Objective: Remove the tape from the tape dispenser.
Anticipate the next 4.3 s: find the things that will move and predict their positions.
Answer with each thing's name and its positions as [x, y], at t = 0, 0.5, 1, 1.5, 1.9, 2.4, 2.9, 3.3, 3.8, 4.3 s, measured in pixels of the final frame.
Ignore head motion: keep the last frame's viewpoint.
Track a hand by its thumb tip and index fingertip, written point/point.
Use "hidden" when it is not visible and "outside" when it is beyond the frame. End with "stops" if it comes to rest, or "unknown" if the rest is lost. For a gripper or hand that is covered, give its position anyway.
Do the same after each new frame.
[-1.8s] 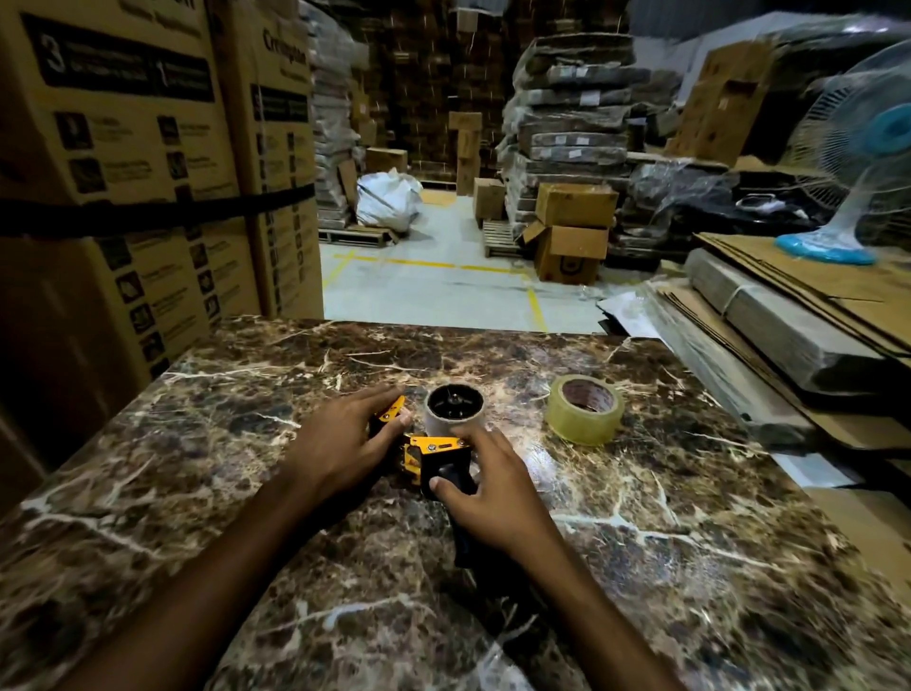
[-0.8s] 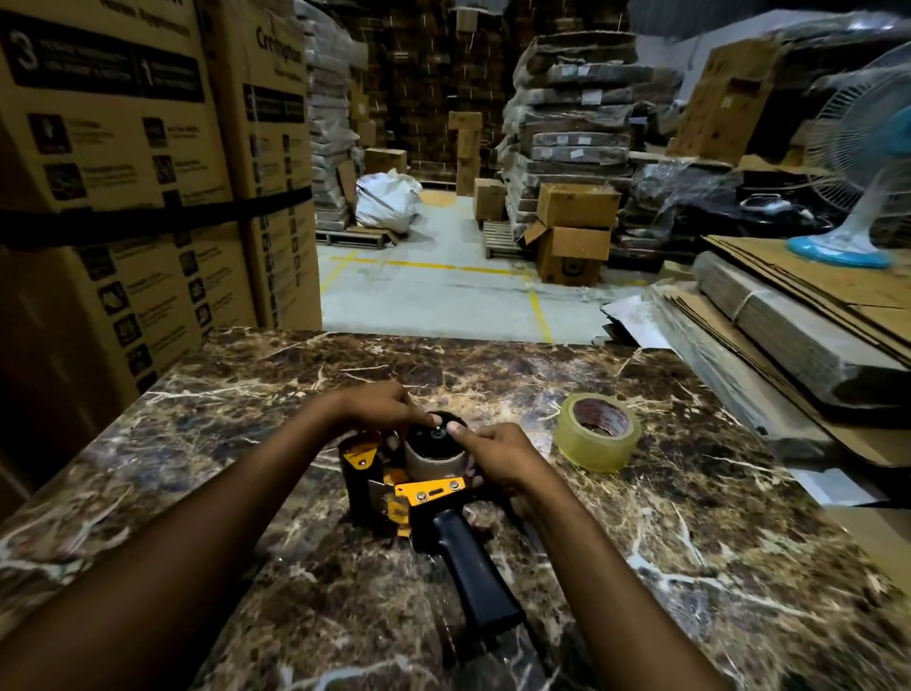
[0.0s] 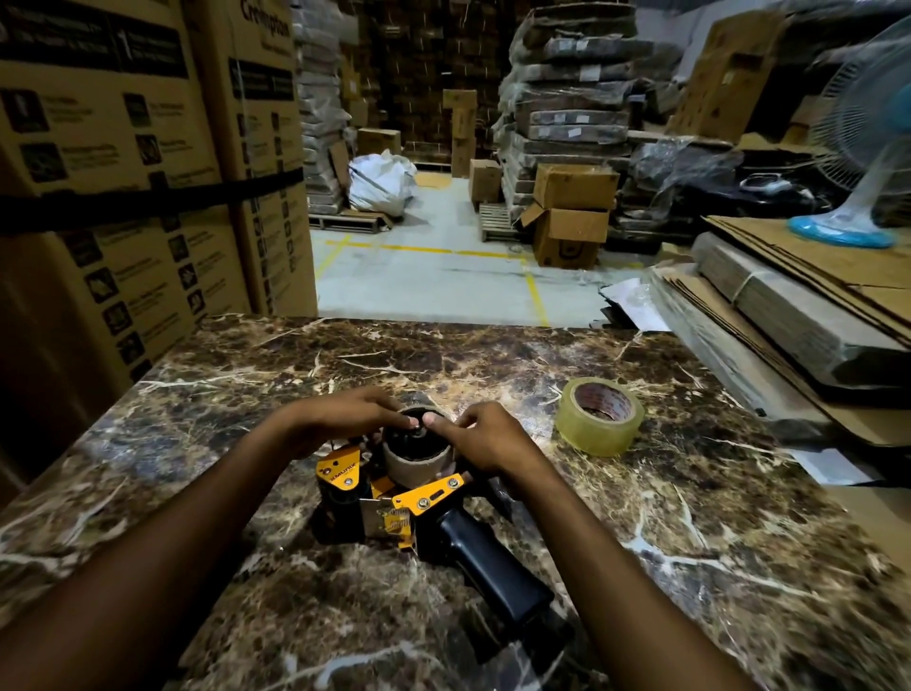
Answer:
empty whitish tape core: [417, 447] [416, 449] [412, 443] [411, 439] [408, 436] [407, 416] [398, 427] [394, 417] [413, 379] [452, 374]
left hand: [410, 421]/[412, 438] [405, 419]/[409, 438] [400, 422]/[399, 432] [397, 424]/[394, 432] [399, 424]/[389, 430] [394, 422]/[392, 411] [397, 419]/[391, 421] [385, 405]/[384, 410] [378, 378]/[389, 383] [381, 398]/[386, 398]
right hand: [430, 412]/[454, 437] [432, 418]/[463, 435] [420, 412]/[449, 431] [418, 422]/[446, 428] [413, 428]/[435, 426] [409, 425]/[436, 402] [393, 406]/[419, 424] [423, 404]/[425, 405] [442, 380]/[439, 373] [458, 369]/[472, 378]

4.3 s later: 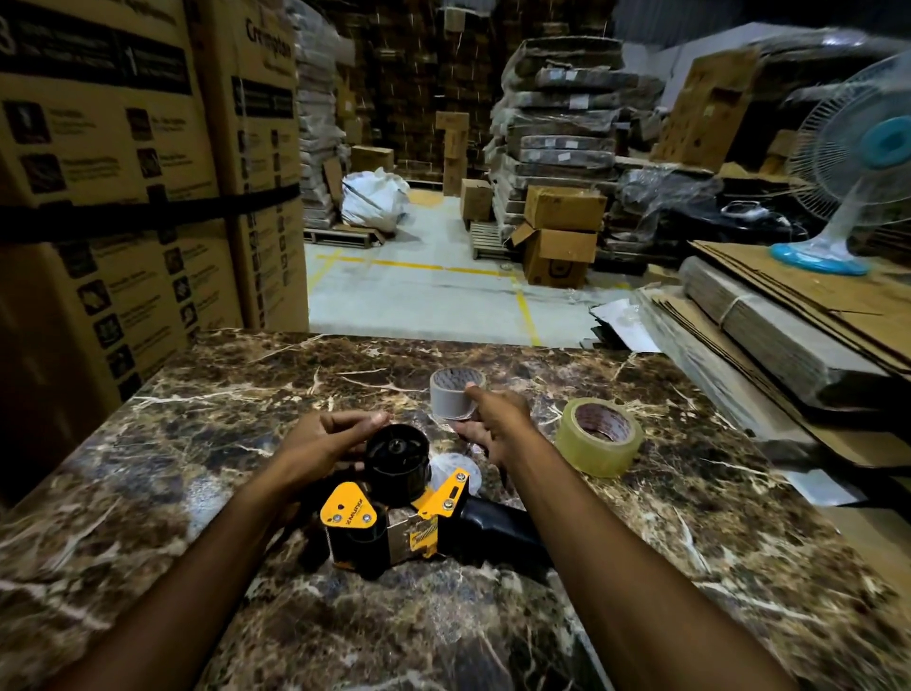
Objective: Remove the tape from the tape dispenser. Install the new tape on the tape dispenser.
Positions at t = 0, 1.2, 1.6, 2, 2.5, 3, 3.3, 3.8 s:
yellow and black tape dispenser: [437, 504] [432, 550] [434, 550] [446, 549] [445, 550] [453, 549] stops
yellowish clear tape roll: [599, 436] [599, 436] [599, 436] [603, 436] [597, 436] [492, 433] [445, 457] [442, 462]
left hand: [388, 418]/[390, 417] [395, 425]/[402, 441] [384, 432]/[401, 438] [405, 427]/[421, 436] [412, 436]/[426, 439] [382, 440]/[397, 435] [371, 450]/[386, 445] [403, 432]/[413, 445]
right hand: [460, 388]/[473, 397] [456, 495]/[459, 466] [563, 481]/[579, 455] [582, 468]/[620, 397] [574, 462]/[602, 397] [494, 472]/[506, 391] [450, 495]/[451, 408] [444, 501]/[441, 415]

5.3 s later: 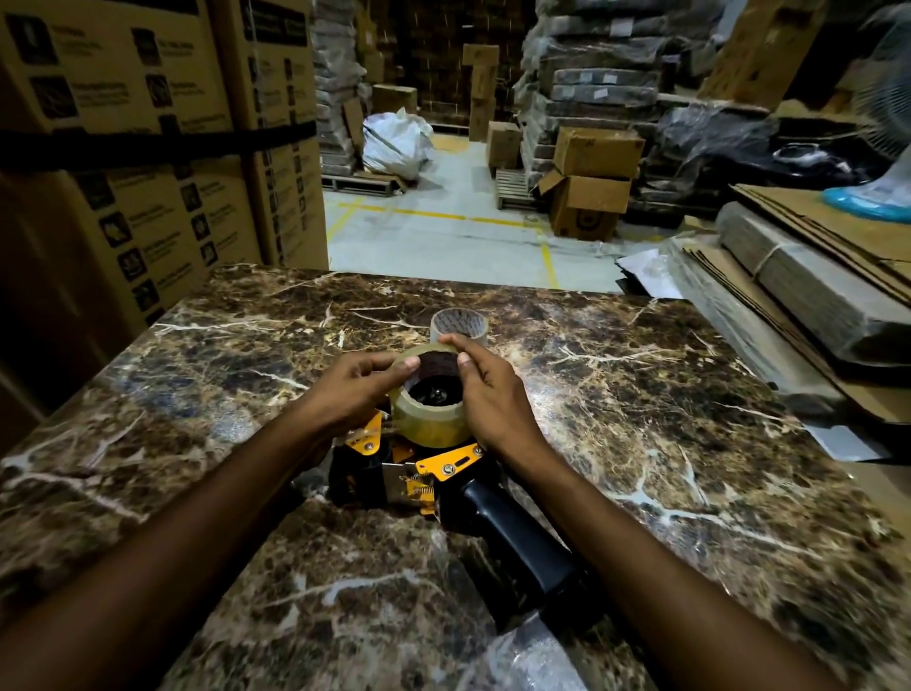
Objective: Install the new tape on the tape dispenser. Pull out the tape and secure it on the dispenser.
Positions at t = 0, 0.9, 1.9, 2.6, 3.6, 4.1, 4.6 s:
yellow and black tape dispenser: [448, 467] [445, 462] [451, 481] [438, 480] [430, 459] stops
yellowish clear tape roll: [434, 393] [435, 394] [450, 416] [450, 414] [452, 402] stops
left hand: [410, 363]/[428, 370] [417, 363]/[435, 366] [428, 385]/[437, 368] [418, 449]/[353, 347] [398, 466]/[386, 375] [386, 440]/[389, 414] [380, 438]/[374, 448]
right hand: [466, 355]/[443, 332] [470, 360]/[443, 343] [468, 373]/[460, 360] [442, 435]/[489, 367] [429, 435]/[474, 349] [436, 444]/[475, 358] [441, 435]/[475, 363]

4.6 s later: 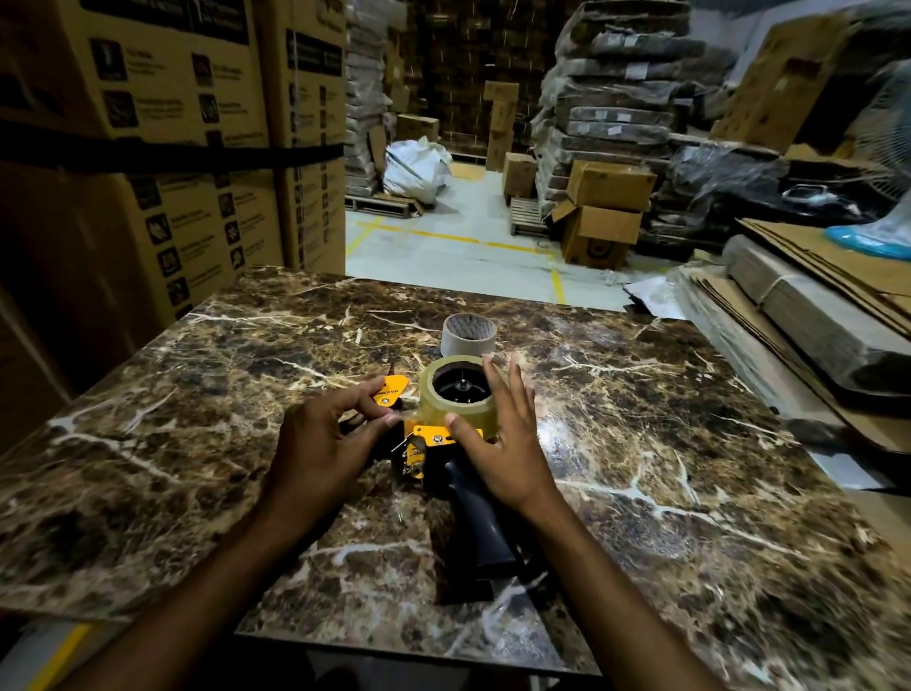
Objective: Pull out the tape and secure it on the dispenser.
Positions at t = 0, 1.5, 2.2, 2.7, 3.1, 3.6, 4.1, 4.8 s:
yellowish clear tape roll: [460, 393] [456, 395] [455, 394] [455, 394] [457, 398] [453, 399] [465, 384] [454, 375]
left hand: [393, 417]/[387, 424] [327, 425]/[291, 466] [405, 471]/[392, 366] [391, 445]/[384, 360] [363, 435]/[358, 436] [370, 447]/[362, 449] [365, 460]/[355, 452] [339, 505]/[359, 453]
right hand: [449, 418]/[483, 357] [447, 414]/[476, 365] [445, 414]/[477, 367] [444, 412]/[481, 365] [439, 464]/[477, 493] [392, 476]/[396, 487] [404, 467]/[420, 485] [403, 486]/[422, 486]

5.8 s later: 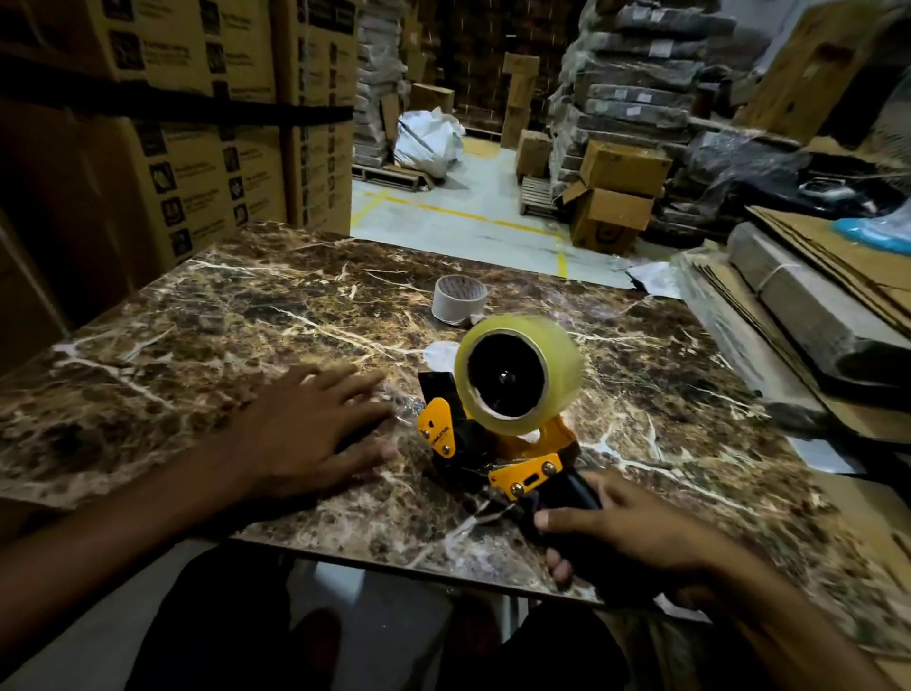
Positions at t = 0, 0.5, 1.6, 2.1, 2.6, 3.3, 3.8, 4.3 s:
yellow and black tape dispenser: [522, 474] [622, 555] outside outside outside outside outside outside
yellowish clear tape roll: [517, 372] [618, 434] [891, 651] [889, 675] outside outside outside outside
left hand: [392, 442]/[399, 400] [433, 543]/[465, 451] outside/[653, 588] outside/[656, 592] outside/[657, 600] outside/[654, 599] outside/[659, 605] outside/[664, 605]
right hand: [534, 525]/[534, 511] [624, 600]/[631, 595] outside outside outside outside outside outside

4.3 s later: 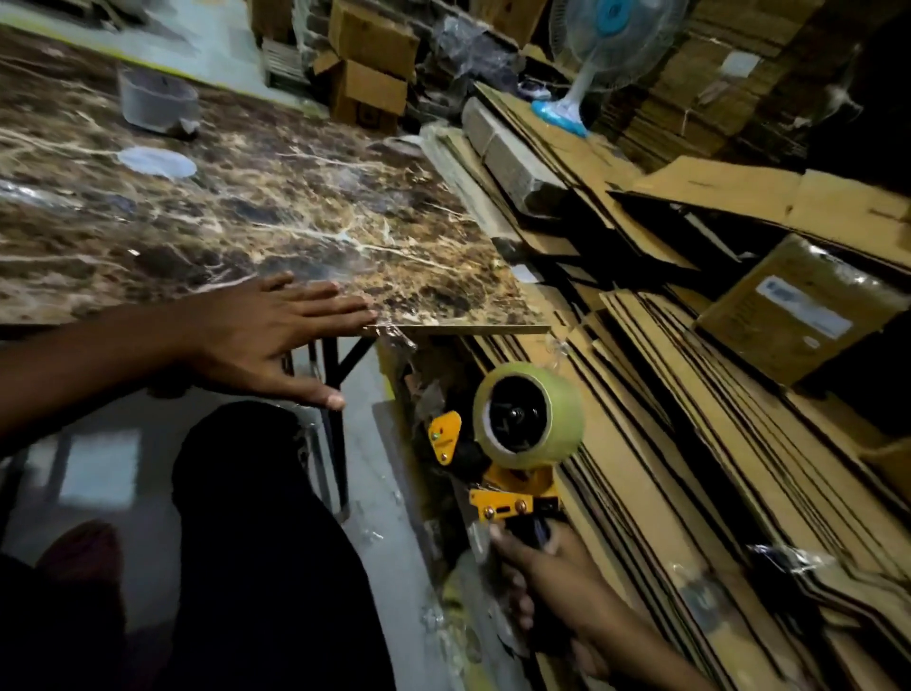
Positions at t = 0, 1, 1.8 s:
yellow and black tape dispenser: [503, 502] [443, 256] [339, 183]
yellowish clear tape roll: [527, 415] [476, 190] [350, 151]
left hand: [337, 396]/[382, 307] [280, 280]/[300, 212] [237, 243]/[235, 168]
right hand: [485, 532]/[505, 555] [434, 270]/[422, 313] [333, 182]/[368, 209]

